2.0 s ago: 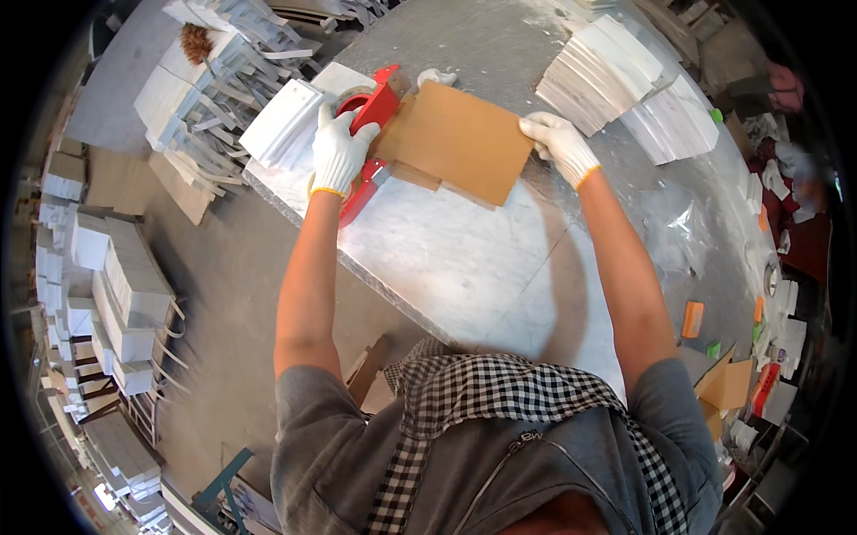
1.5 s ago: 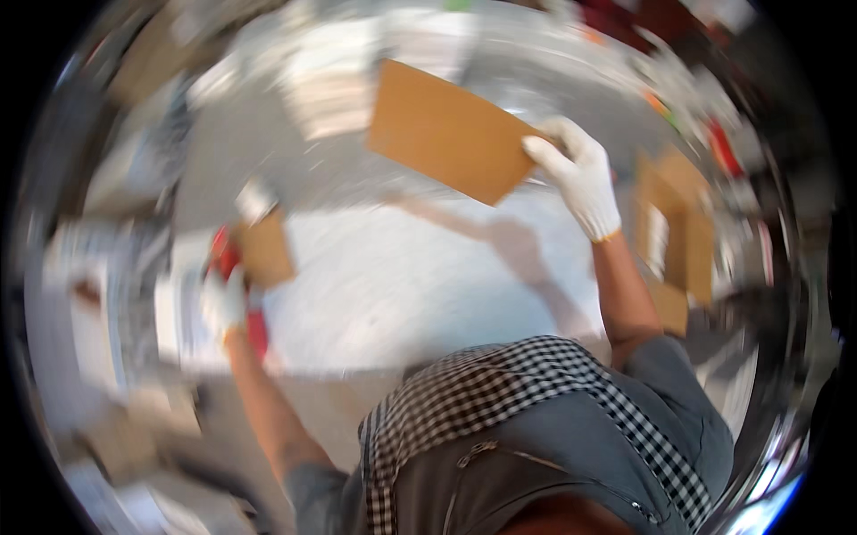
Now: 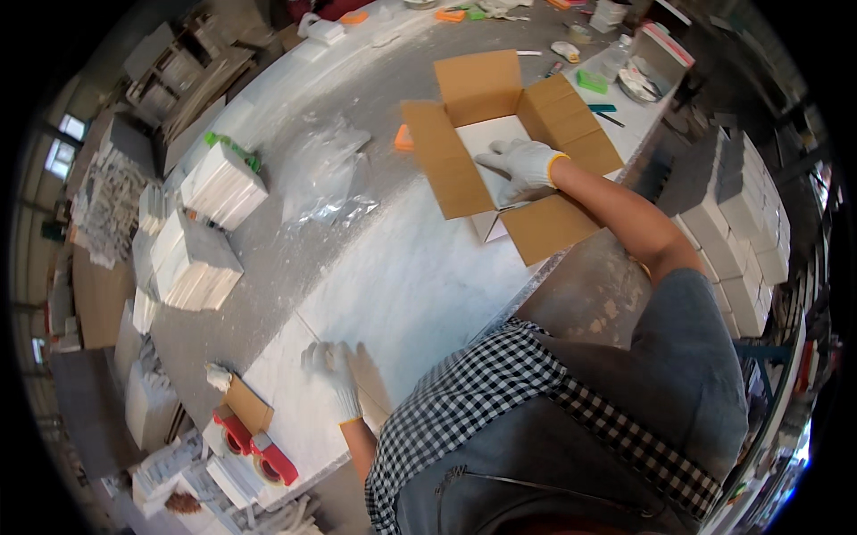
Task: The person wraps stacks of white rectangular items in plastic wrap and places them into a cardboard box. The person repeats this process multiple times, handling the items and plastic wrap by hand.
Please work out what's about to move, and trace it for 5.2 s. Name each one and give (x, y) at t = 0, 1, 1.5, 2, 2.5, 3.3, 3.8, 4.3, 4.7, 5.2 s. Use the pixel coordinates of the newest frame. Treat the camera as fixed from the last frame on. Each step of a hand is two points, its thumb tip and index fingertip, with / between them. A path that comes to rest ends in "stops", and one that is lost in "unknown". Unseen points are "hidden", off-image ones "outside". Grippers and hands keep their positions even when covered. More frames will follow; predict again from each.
clear plastic wrap strip: (325, 174) (321, 169) (315, 175) (318, 286) (353, 326) (319, 180) (294, 223) (387, 341) stops
left hand: (341, 346)/(332, 348) (386, 362)/(379, 367) (361, 344)/(352, 343) (297, 307)/(317, 295) (346, 335)/(352, 328) (286, 212)/(292, 206) (282, 246)/(296, 249) (362, 297)/(366, 295) (364, 326)/(350, 317) (391, 338)/(384, 329)
right hand: (506, 196)/(484, 158) (302, 191)/(298, 172) (286, 167)/(290, 153) (341, 348)/(323, 334) (379, 326)/(378, 288) (336, 135)/(347, 127) (322, 252)/(323, 244) (441, 420)/(442, 415) (460, 429)/(465, 428) (469, 390)/(472, 388)

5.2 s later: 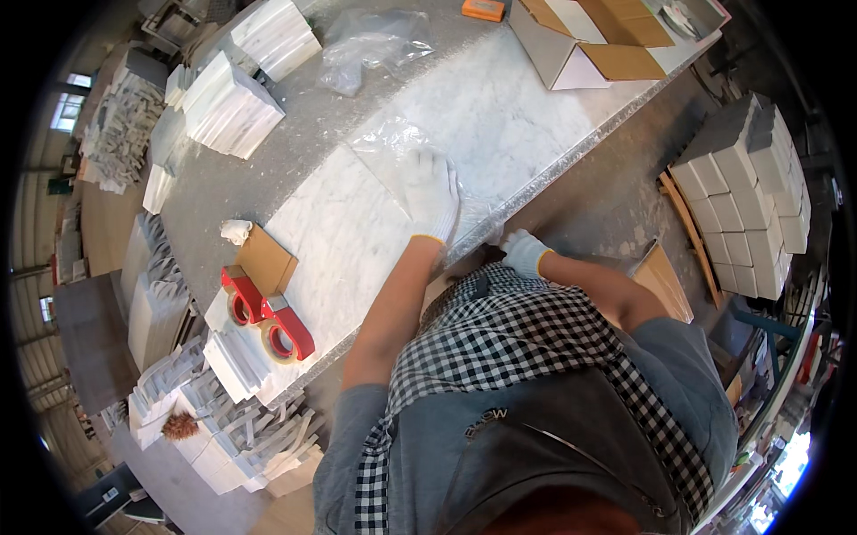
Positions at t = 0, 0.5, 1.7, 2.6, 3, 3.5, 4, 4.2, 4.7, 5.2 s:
clear plastic wrap strip: (442, 187) (448, 184) (408, 155) (417, 167) (412, 168) (407, 163) (407, 160) (412, 159) (412, 171) (435, 189)
white marble tile: hidden hidden hidden hidden hidden hidden (272, 19) (283, 14) (344, 65) (398, 160)
left hand: (451, 171)/(444, 162) (447, 176)/(440, 170) (448, 160)/(419, 134) (379, 128)/(360, 117) (363, 122)/(357, 122) stops
right hand: (515, 264)/(517, 265) (472, 160)/(476, 147) (375, 110)/(376, 107) (373, 108)/(375, 106) (374, 106)/(374, 106) (365, 89)/(367, 87) (274, 22)/(261, 6) (291, 22)/(273, 8) (359, 76)/(324, 44) (413, 159)/(380, 139)

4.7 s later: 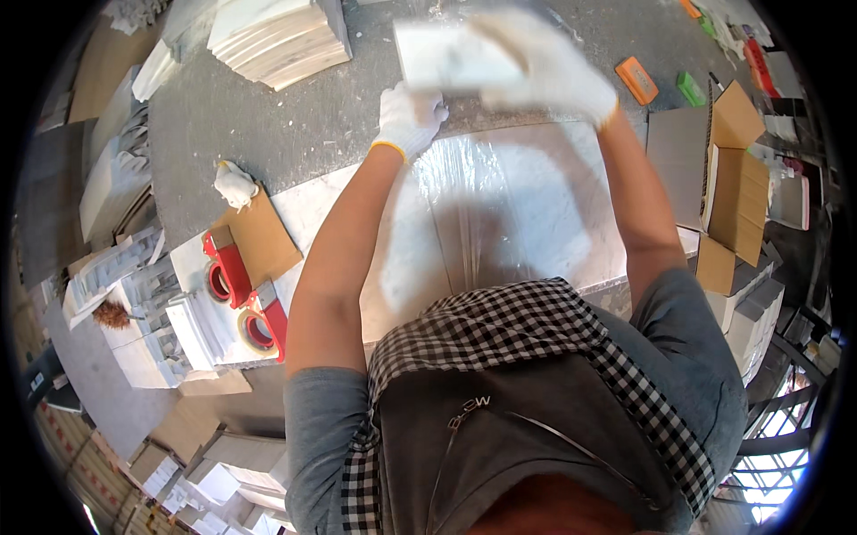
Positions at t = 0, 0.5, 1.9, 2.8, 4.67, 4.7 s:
clear plastic wrap strip: (462, 201) (475, 232) (494, 247) (493, 224) (484, 243) (485, 241)
white marble tile: (469, 56) (457, 188) (455, 184) (463, 187) hidden hidden
white marble tile: hidden hidden hidden outside (455, 182) (456, 182)
left hand: (442, 112)/(432, 109) (440, 111)/(430, 106) (512, 229)/(500, 205) (504, 231)/(496, 189) (439, 208)/(414, 195) (438, 207)/(413, 194)
right hand: (484, 93)/(467, 20) (476, 205)/(454, 162) (506, 209)/(494, 192) outside (484, 206)/(445, 157) (483, 206)/(444, 158)

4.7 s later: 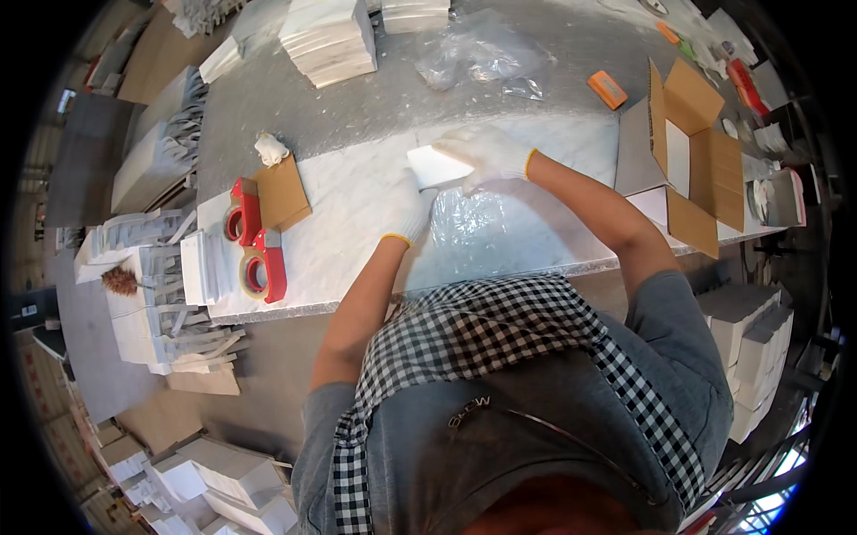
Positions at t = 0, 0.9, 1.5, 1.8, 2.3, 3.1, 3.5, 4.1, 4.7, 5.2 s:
clear plastic wrap strip: (475, 230) (469, 234) (471, 253) (479, 251) (428, 103) (438, 111) (442, 109) (436, 112) (435, 117) (440, 120)
left hand: (434, 192)/(415, 181) (425, 204)/(412, 192) (427, 234)/(424, 194) (457, 212)/(456, 178) (430, 149)/(425, 144) (425, 139)/(422, 145) (425, 141)/(424, 149) (422, 145)/(420, 160) (428, 143)/(422, 147) (428, 143)/(424, 147)
right hand: (470, 186)/(440, 143) (526, 304)/(534, 282) (501, 301)/(488, 297) (513, 264)/(493, 256) (446, 45)/(429, 47) (467, 125)/(474, 105) (476, 121)/(482, 107) (473, 131)/(478, 117) (449, 23)/outside (428, 2)/outside

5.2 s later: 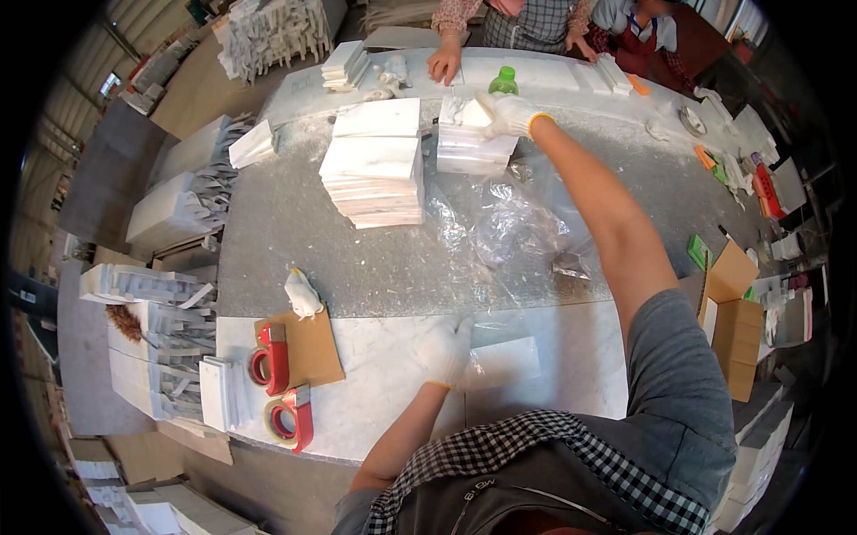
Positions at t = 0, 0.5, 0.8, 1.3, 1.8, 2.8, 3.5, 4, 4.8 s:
clear plastic wrap strip: (482, 288) (484, 286) (478, 302) (469, 277) (467, 267) (501, 296) (510, 411) (507, 394) (498, 381)
white marble tile: (475, 112) (477, 124) (499, 253) (494, 364) (491, 364) (501, 364) stops
white marble tile: hidden hidden hidden hidden hidden hidden hidden (485, 138) (475, 121)
left hand: (469, 319)/(463, 316) (469, 320)/(461, 318) (465, 314)/(459, 311) (466, 311)/(466, 309) (466, 313)/(461, 320) (487, 274)/(489, 263) (507, 447)/(511, 441) (509, 426)/(525, 400) (502, 433)/(507, 426)
right hand: (485, 139)/(478, 95) (485, 154)/(488, 107) (511, 286)/(517, 228) (511, 387)/(501, 336) (506, 387)/(492, 336) (534, 258)/(526, 245) (547, 425)/(539, 419) (543, 403)/(533, 394) (484, 143)/(485, 113)

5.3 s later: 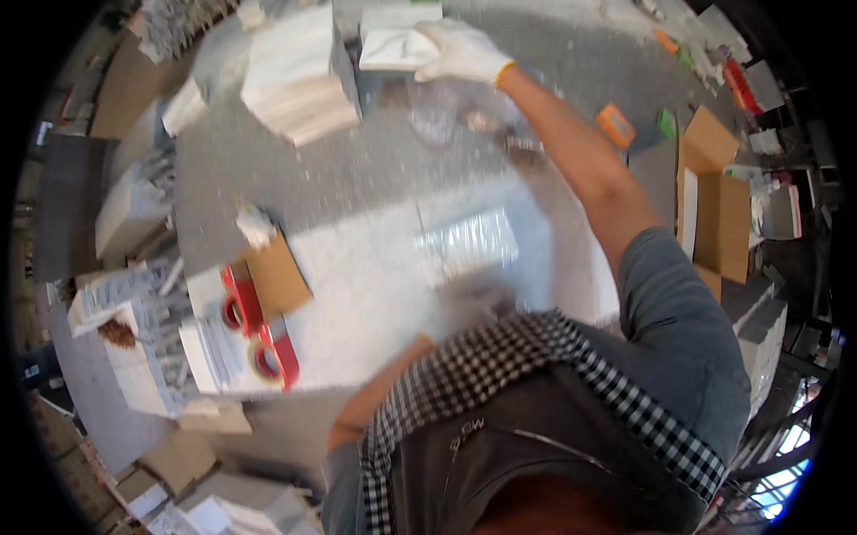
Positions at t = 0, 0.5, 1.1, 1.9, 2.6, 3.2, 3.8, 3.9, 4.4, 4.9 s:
clear plastic wrap strip: (475, 267) (499, 293) (498, 303) (458, 204) (457, 209) (465, 227) (471, 231) (467, 224) (445, 190) (448, 179)
white marble tile: (403, 49) (462, 245) (471, 247) (471, 247) (471, 247) (471, 247) (471, 247) hidden hidden hidden
white marble tile: hidden hidden hidden (405, 17) (405, 17) (402, 19) (457, 174) (461, 223) (464, 242) (468, 236)
left hand: (495, 327)/(500, 321) (494, 321)/(502, 310) (499, 328)/(501, 326) (415, 176)/(415, 176) (424, 199)/(429, 204) (428, 206)/(430, 204) (424, 193)/(424, 191) (422, 191)/(425, 190) (423, 188)/(423, 187) (411, 185)/(415, 177)
right hand: (425, 75)/(420, 29) (489, 263)/(466, 205) (516, 246)/(494, 206) (501, 179)/(491, 173) (465, 77)/(470, 60) (416, 38)/(410, 7) (474, 210)/(451, 135) (482, 254)/(458, 182) (482, 262)/(468, 192) (479, 165)/(468, 157)

